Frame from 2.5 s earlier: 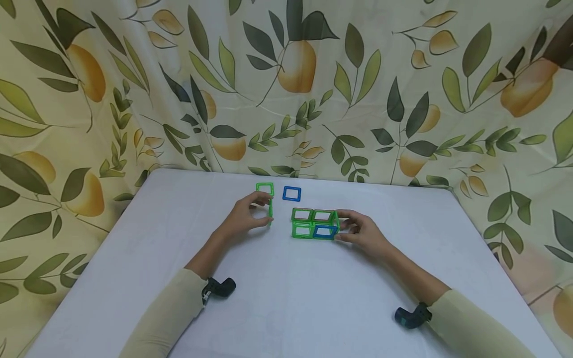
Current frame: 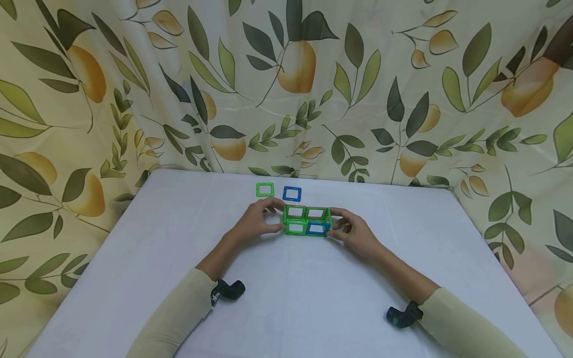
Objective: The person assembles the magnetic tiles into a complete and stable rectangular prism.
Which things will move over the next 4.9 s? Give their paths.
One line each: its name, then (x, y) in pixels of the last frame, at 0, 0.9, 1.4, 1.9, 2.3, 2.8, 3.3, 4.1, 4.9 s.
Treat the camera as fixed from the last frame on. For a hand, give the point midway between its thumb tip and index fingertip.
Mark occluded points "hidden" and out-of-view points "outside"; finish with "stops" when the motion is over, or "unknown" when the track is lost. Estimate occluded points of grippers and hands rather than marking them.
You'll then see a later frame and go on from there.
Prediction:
green square magnetic tile: (265, 189) (265, 189) (265, 189) (265, 189) (265, 189) (265, 189) (265, 190) (266, 189) (278, 195)
left hand: (295, 216) (283, 205) (276, 194) (274, 190) (272, 189) (273, 187) (273, 189) (275, 190) (287, 196)

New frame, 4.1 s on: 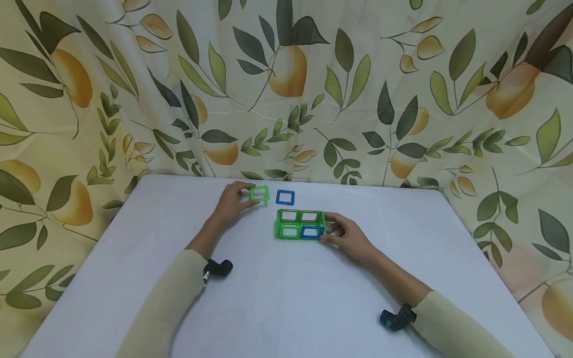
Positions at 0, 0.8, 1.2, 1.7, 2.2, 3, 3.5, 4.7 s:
green square magnetic tile: (259, 193) (271, 199) (278, 205) (286, 211) (289, 214) stops
left hand: (268, 194) (280, 199) (285, 205) (294, 211) (297, 214) (297, 214) (288, 198) (286, 192)

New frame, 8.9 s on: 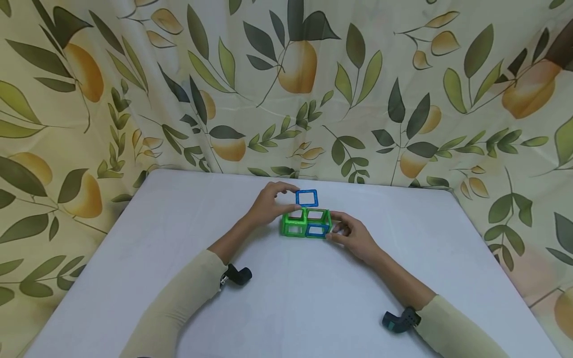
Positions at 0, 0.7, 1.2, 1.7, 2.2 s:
blue square magnetic tile: (307, 198) (314, 207) (318, 214) stops
left hand: (310, 198) (317, 206) (322, 213) stops

